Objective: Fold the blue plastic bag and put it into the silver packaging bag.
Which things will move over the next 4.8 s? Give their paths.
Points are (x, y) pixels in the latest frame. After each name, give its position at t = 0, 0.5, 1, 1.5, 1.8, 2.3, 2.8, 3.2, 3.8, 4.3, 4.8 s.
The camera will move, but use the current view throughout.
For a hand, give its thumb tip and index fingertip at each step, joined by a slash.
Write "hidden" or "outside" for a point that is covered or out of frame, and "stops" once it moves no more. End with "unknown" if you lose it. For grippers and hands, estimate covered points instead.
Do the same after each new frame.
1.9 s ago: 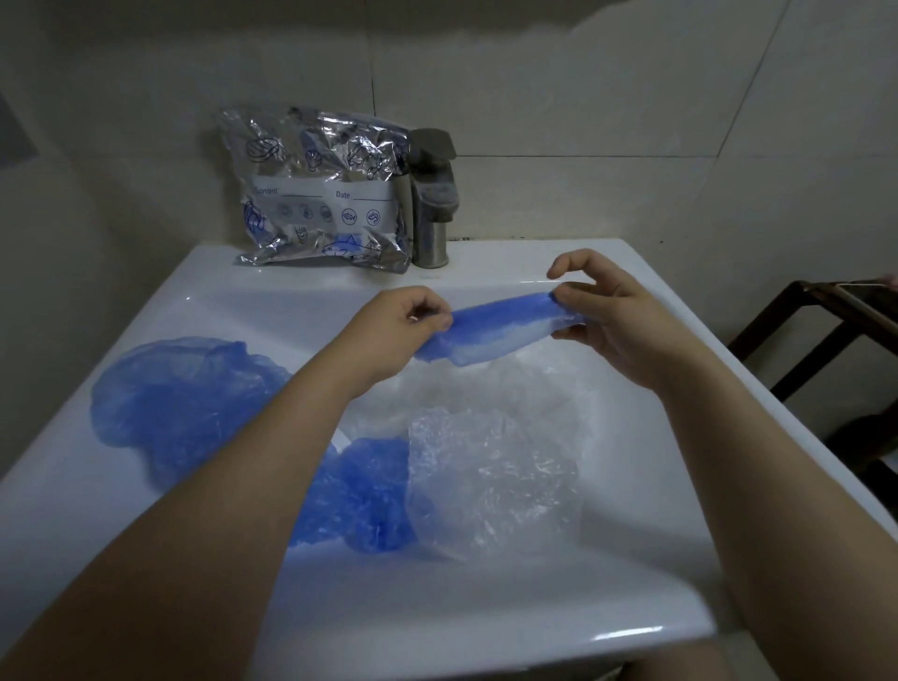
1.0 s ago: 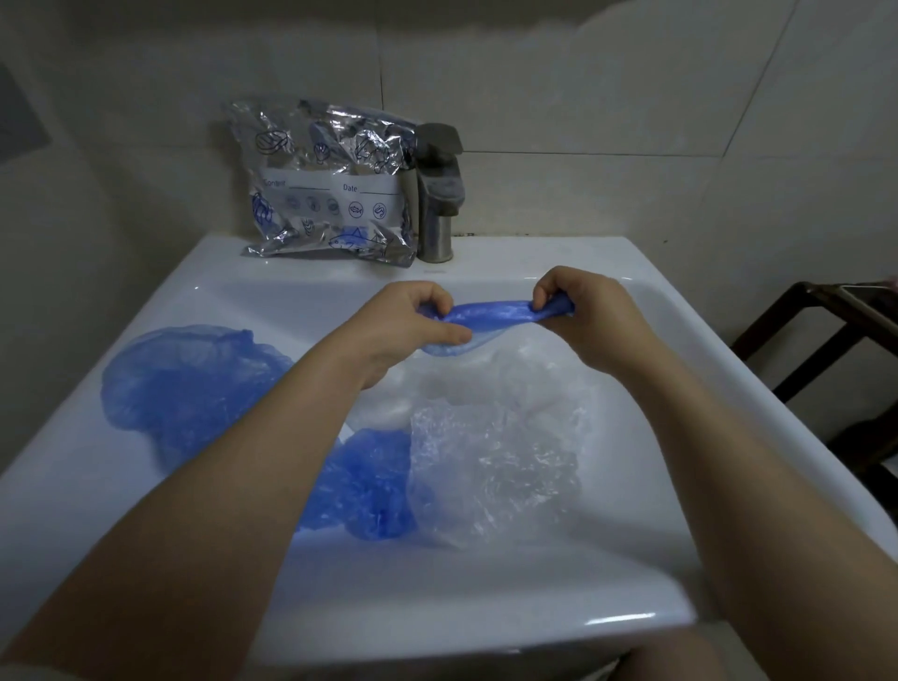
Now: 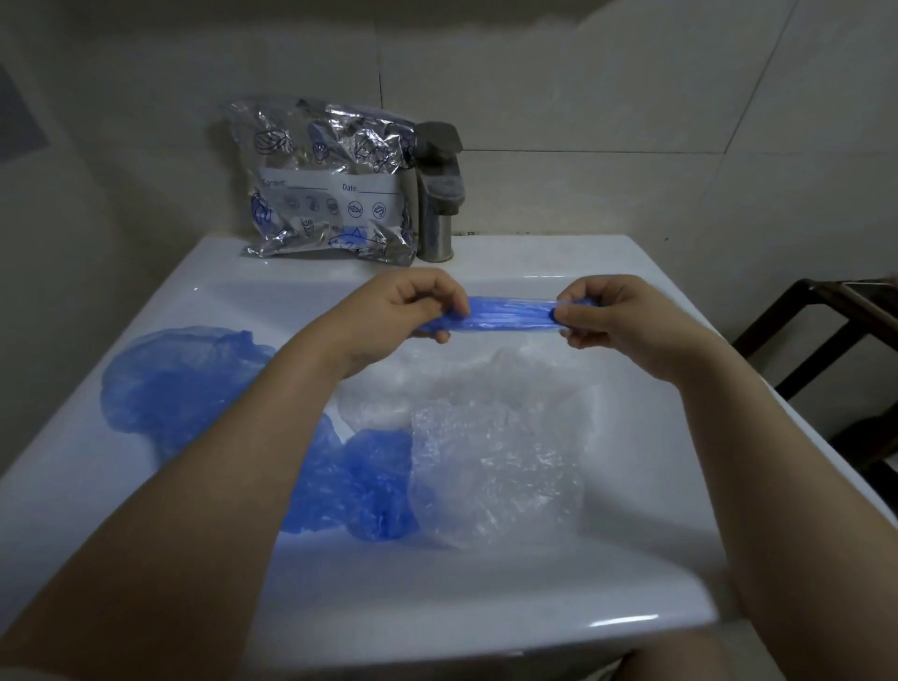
blue plastic bag: (505, 315) (469, 298) (447, 262) (438, 282) (436, 285) (452, 269) (460, 273) (451, 274) (493, 268) (508, 298) (514, 311)
left hand: (439, 307)/(464, 314) (429, 278)/(404, 248) (478, 273)/(485, 280) (445, 289)/(446, 293) (443, 296)/(454, 303) (467, 295)/(473, 298) (480, 298)/(488, 309) (465, 299)/(477, 299) (504, 300)/(519, 303) (492, 336)/(509, 339) (488, 345)/(503, 298)
right hand: (553, 314)/(553, 315) (529, 327)/(530, 338) (504, 305)/(506, 308) (488, 318)/(482, 311) (479, 343)/(470, 336) (485, 323)/(490, 343) (484, 328)/(489, 319) (482, 320)/(473, 314) (503, 291)/(506, 314) (524, 323)/(515, 233) (526, 316)/(512, 302)

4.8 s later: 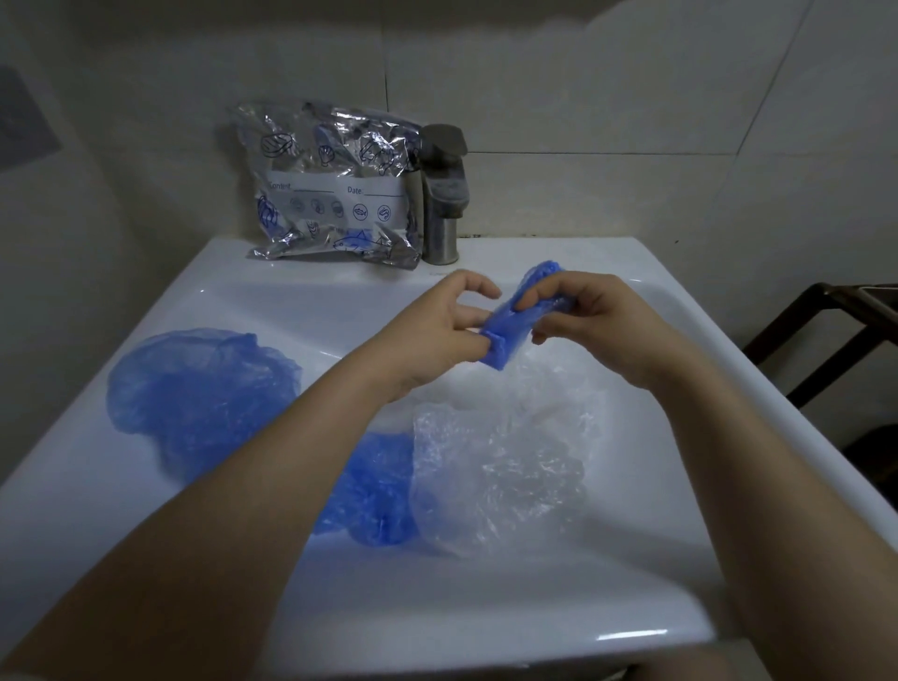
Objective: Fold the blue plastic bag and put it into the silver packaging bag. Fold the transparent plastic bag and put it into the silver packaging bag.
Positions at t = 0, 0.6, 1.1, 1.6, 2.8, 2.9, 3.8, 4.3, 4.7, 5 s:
blue plastic bag: (518, 316) (514, 331) (518, 352) (507, 332) (491, 303) (498, 298) (495, 303) (506, 310) (496, 310) (457, 273)
left hand: (491, 349)/(506, 302) (481, 367)/(523, 330) (489, 374)/(539, 343) (492, 366)/(528, 319) (493, 310)/(494, 309) (487, 305)/(499, 306) (483, 297)/(494, 298) (494, 301)/(512, 309) (493, 325)/(494, 309) (447, 288)/(447, 275)
right hand: (529, 320)/(515, 307) (549, 323)/(537, 315) (536, 317)/(548, 322) (522, 310)/(525, 267) (491, 308)/(504, 316) (497, 303)/(518, 306) (488, 306)/(493, 310) (501, 294)/(491, 263) (487, 300)/(486, 294) (458, 276)/(451, 270)

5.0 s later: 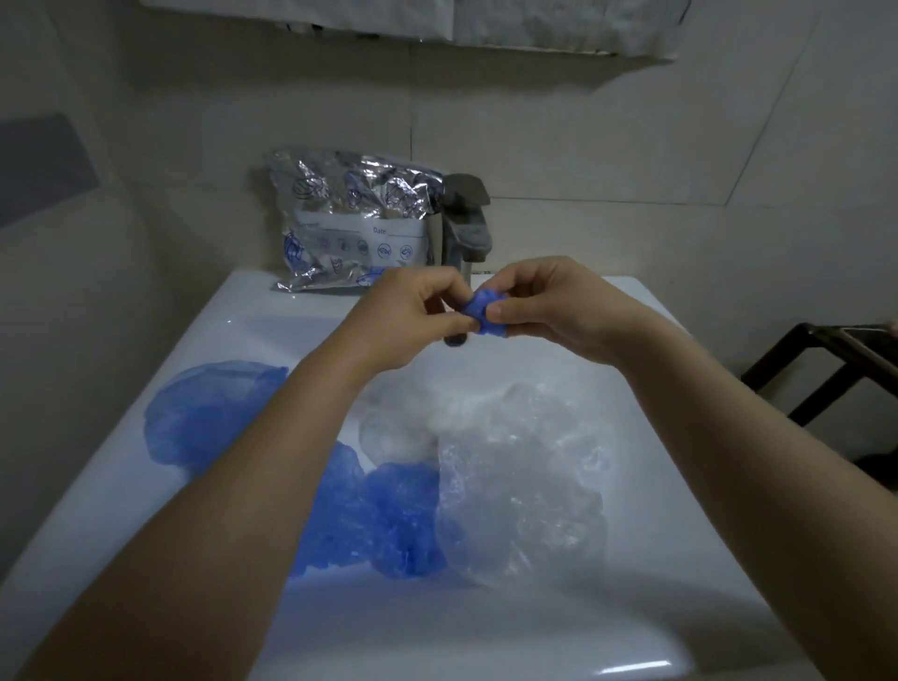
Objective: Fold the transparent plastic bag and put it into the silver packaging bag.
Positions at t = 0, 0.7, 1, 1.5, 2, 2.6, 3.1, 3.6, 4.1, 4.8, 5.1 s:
blue plastic bag: (484, 312) (398, 125) (372, 155) hidden hidden hidden hidden hidden hidden hidden hidden
silver packaging bag: (356, 225) (360, 224) (354, 222) (339, 213) (336, 215) (344, 222) stops
transparent plastic bag: (547, 420) (547, 420) (547, 420) (547, 420) (547, 420) (515, 380) (497, 373) (485, 372) (482, 361) (487, 345) (499, 363)
left hand: (474, 326)/(475, 314) (358, 182)/(355, 157) (370, 175)/(367, 171) (358, 177)/(358, 166) (421, 225)/(435, 216) (502, 332)/(496, 308) (449, 312)/(450, 324) (430, 312)/(443, 324) (453, 319)/(459, 324) (472, 371)/(479, 353) (486, 372)/(485, 374)
right hand: (485, 315)/(479, 309) (402, 133)/(408, 113) (371, 152)/(366, 142) (363, 155)/(365, 168) (471, 354)/(473, 357) (499, 351)/(502, 351) (513, 371)/(534, 379) (512, 313)/(507, 302) (519, 352)/(504, 341) (486, 368)/(482, 352) (501, 393)/(487, 381)

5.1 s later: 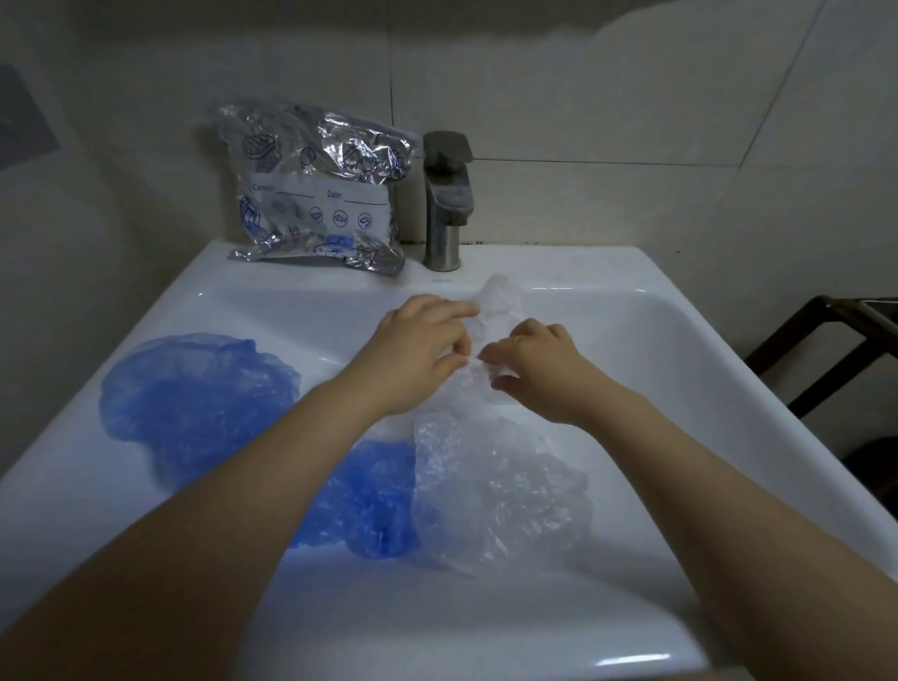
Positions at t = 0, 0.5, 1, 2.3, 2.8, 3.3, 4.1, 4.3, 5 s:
transparent plastic bag: (484, 340) (471, 333) (481, 320) (481, 313) (505, 306) (522, 194) (490, 237) (488, 242) (499, 214)
left hand: (470, 349)/(470, 351) (425, 317)/(416, 314) (398, 306)/(397, 311) (396, 246)/(420, 248) (409, 316)/(424, 268) (438, 225)/(494, 251) (465, 283)/(476, 294) (475, 324)/(478, 319) (455, 300)/(472, 285)
right hand: (488, 371)/(474, 359) (535, 320)/(514, 318) (562, 300)/(549, 301) (570, 290)/(547, 296) (610, 260)/(581, 244) (493, 305)/(450, 254) (507, 301)/(506, 314) (514, 301)/(505, 317) (516, 302)/(507, 303)

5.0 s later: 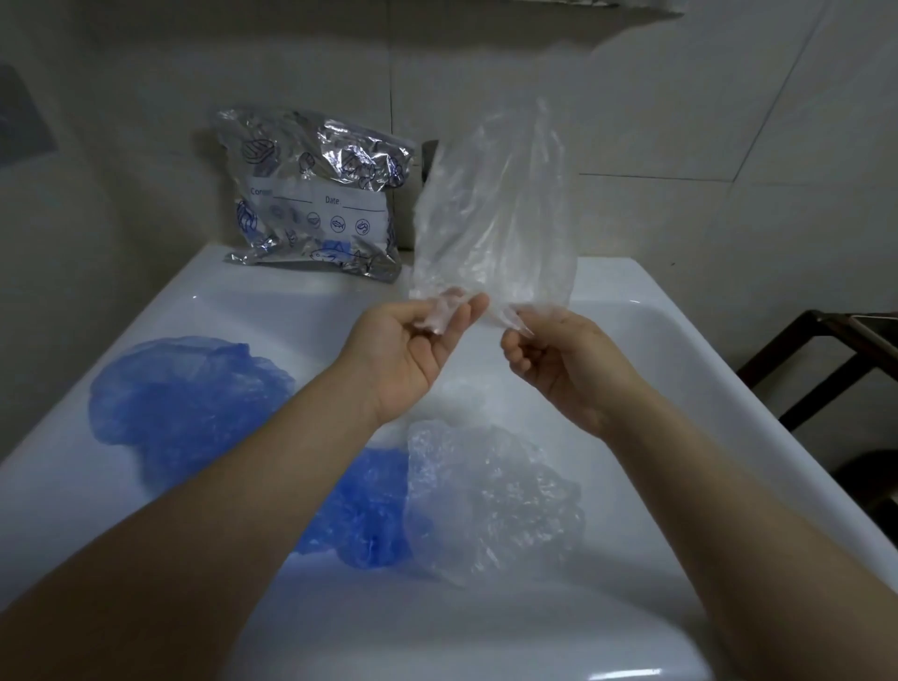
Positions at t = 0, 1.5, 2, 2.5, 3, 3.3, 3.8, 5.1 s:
transparent plastic bag: (495, 225) (504, 420) (495, 380) (489, 364) (503, 346) (498, 361) (488, 352) (496, 367)
left hand: (450, 308)/(468, 294) (483, 344)/(460, 356) (455, 334)/(462, 306) (448, 322)/(458, 304) (441, 293)/(463, 264) (471, 319)/(475, 283) (447, 315)/(449, 311) (450, 355)/(459, 348)
right hand: (511, 312)/(502, 313) (520, 336)/(525, 365) (562, 330)/(547, 314) (535, 319)/(532, 329) (560, 308)/(556, 291) (549, 310)/(523, 336) (541, 322)/(534, 336) (544, 342)/(541, 354)

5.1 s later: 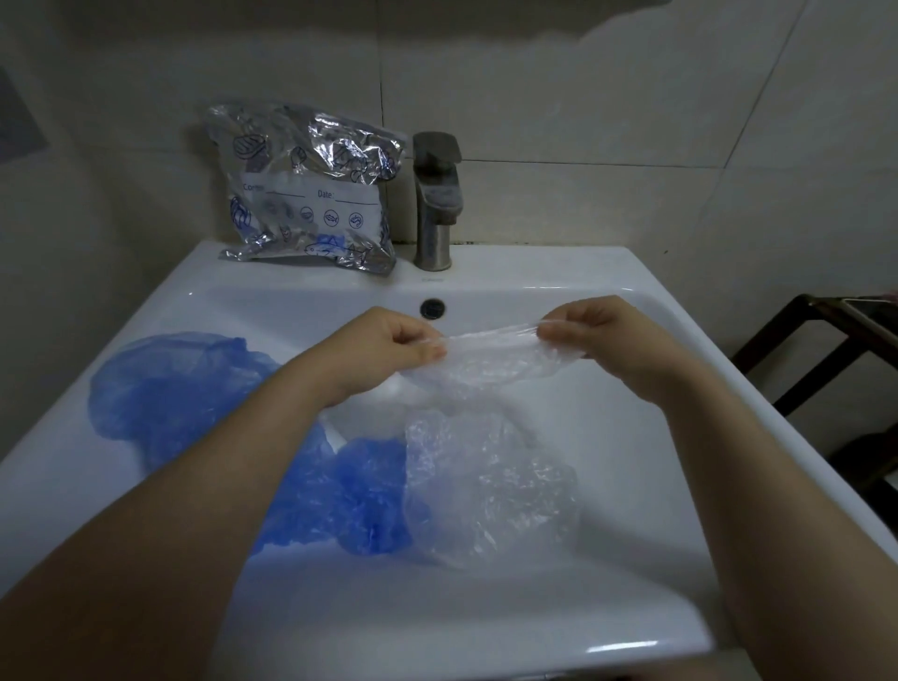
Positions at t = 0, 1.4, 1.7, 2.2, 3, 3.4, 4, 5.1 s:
transparent plastic bag: (491, 355) (483, 351) (493, 353) (487, 353) (487, 318) (482, 326) (471, 361) (425, 317)
left hand: (445, 344)/(454, 337) (445, 348)/(449, 339) (451, 348)/(467, 335) (459, 343)/(432, 358) (447, 326)/(455, 300) (438, 321)/(450, 310) (447, 331)/(452, 323) (437, 295)/(406, 277)
right hand: (538, 330)/(535, 341) (521, 346)/(522, 351) (539, 357)/(531, 355) (530, 359)/(524, 350) (559, 338)/(540, 314) (554, 351)/(542, 329) (465, 359)/(464, 376) (458, 380)/(452, 371)

